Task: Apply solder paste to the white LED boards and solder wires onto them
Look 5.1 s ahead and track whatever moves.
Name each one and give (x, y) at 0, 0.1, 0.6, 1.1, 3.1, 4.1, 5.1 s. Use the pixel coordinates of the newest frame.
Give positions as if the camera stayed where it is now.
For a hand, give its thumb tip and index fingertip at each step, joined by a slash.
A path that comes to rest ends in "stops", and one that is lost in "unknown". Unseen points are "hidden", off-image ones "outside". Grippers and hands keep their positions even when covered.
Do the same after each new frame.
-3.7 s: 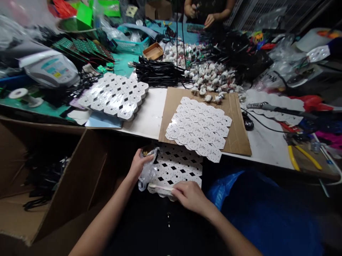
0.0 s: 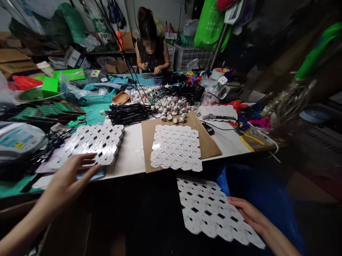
white LED board panel: (214, 212) (225, 219) (180, 145) (175, 140) (168, 181) (174, 187) (172, 205)
stack of white LED board panels: (176, 147) (176, 147) (175, 149) (173, 150) (168, 185) (174, 190) (173, 208)
right hand: (224, 200)/(225, 200) (237, 204)/(237, 204) (204, 144)/(204, 149) (195, 142)/(197, 145) (184, 177)/(184, 172) (191, 192)/(189, 193) (186, 200)/(186, 195)

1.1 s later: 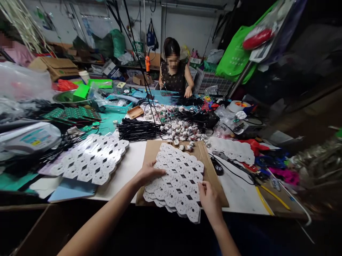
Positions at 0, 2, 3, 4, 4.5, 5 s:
white LED board panel: (175, 179) (154, 240) outside outside outside outside
stack of white LED board panels: (172, 186) (154, 240) outside outside outside outside
white LED board strip: hidden hidden hidden (156, 246) (161, 182) (160, 181)
left hand: (166, 171)/(165, 165) (134, 221)/(136, 194) (133, 254)/outside outside (151, 189)/(155, 178) outside/(155, 236)
right hand: (199, 181)/(200, 184) (177, 227)/(178, 217) outside outside (168, 254)/(160, 235) outside/(167, 246)

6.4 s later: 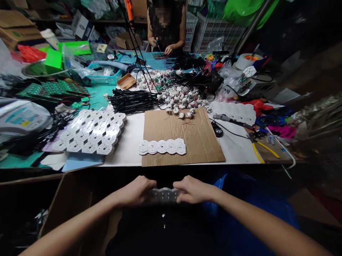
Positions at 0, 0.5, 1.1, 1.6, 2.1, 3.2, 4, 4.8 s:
white LED board panel: (165, 197) (165, 205) (163, 197) (163, 197) (163, 208) (165, 190) (162, 199) (165, 148)
stack of white LED board panels: (165, 197) (165, 205) (163, 197) (163, 197) (163, 208) (165, 192) (162, 199) (165, 148)
white LED board strip: hidden (163, 152) (166, 144) (166, 144) (166, 144) (166, 144) (166, 144) hidden
left hand: (150, 201)/(151, 198) (143, 198)/(159, 192) (153, 196)/(156, 194) (150, 192)/(153, 191) (157, 220)/(149, 215) (154, 179)/(152, 182) (149, 198)/(155, 192) (153, 154)/(156, 141)
right hand: (179, 201)/(181, 196) (177, 166)/(180, 163) (171, 191)/(170, 177) (176, 192)/(174, 190) (171, 216)/(178, 212) (173, 181)/(174, 179) (169, 203)/(169, 194) (172, 158)/(173, 141)

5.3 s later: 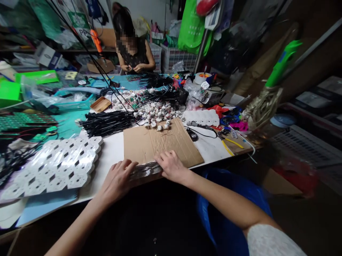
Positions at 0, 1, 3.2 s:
left hand: (132, 177)/(137, 164) (132, 177)/(130, 166) (121, 172)/(114, 168)
right hand: (162, 170)/(156, 159) (164, 170)/(159, 155) (210, 126)/(208, 120)

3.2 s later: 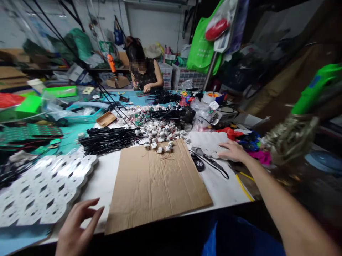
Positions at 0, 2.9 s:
left hand: (103, 209)/(99, 200) (135, 175)/(138, 165)

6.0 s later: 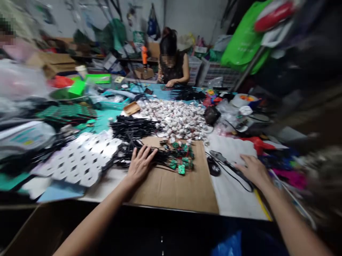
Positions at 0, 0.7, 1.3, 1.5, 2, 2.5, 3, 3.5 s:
white LED board strip: hidden hidden hidden hidden (228, 163) (236, 162) (254, 153) (172, 181)
left hand: (150, 160)/(157, 150) (149, 179)/(150, 165) (156, 197)/(158, 180) (157, 198)/(158, 181) (156, 197)/(157, 180) (156, 196)/(158, 180) (153, 184)/(152, 176) (139, 180)/(136, 175)
right hand: (237, 161)/(238, 155) (240, 166)/(240, 159) (240, 165)/(241, 158) (240, 164)/(241, 159) (243, 168)/(242, 166) (263, 174)/(257, 171) (289, 170)/(281, 167) (199, 181)/(197, 186)

